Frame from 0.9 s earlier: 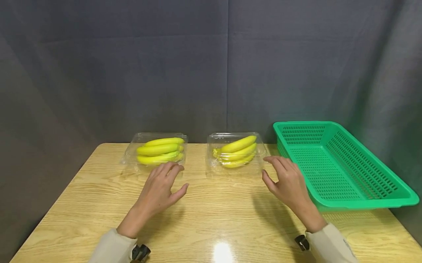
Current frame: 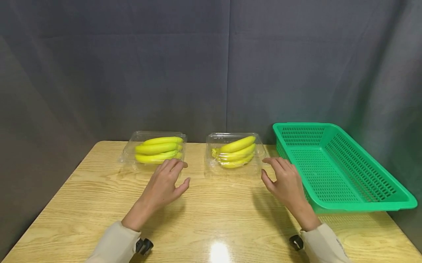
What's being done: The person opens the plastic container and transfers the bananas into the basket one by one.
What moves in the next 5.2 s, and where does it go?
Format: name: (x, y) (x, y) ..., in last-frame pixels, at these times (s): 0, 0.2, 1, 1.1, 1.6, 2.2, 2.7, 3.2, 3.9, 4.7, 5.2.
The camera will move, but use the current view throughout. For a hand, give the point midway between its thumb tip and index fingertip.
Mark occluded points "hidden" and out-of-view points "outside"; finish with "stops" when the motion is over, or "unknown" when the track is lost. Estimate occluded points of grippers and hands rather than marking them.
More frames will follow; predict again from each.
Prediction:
left hand: (190, 170) (191, 169) (198, 166) (198, 165) (202, 164) (206, 164) (210, 164) stops

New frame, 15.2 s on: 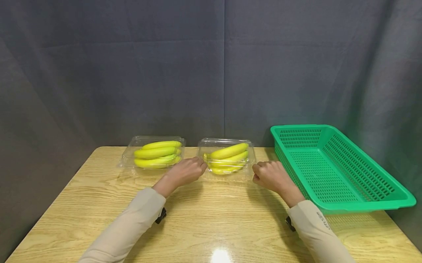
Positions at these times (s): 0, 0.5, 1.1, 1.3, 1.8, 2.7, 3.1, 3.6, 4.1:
left hand: (202, 164) (202, 164) (202, 165) (202, 165) (203, 164) (203, 157) (203, 153) (202, 148) (202, 144)
right hand: (259, 172) (259, 171) (259, 170) (258, 170) (257, 167) (254, 160) (254, 156) (255, 150) (255, 146)

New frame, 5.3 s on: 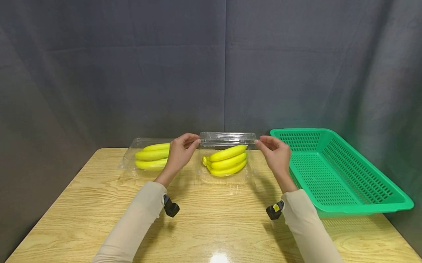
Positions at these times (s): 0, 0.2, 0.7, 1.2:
left hand: (201, 139) (201, 137) (201, 135) (200, 130)

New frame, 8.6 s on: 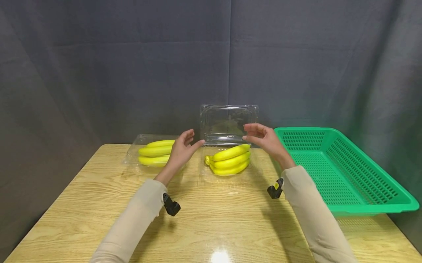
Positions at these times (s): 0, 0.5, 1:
left hand: (200, 135) (203, 141) (205, 148)
right hand: (243, 132) (242, 140) (241, 143)

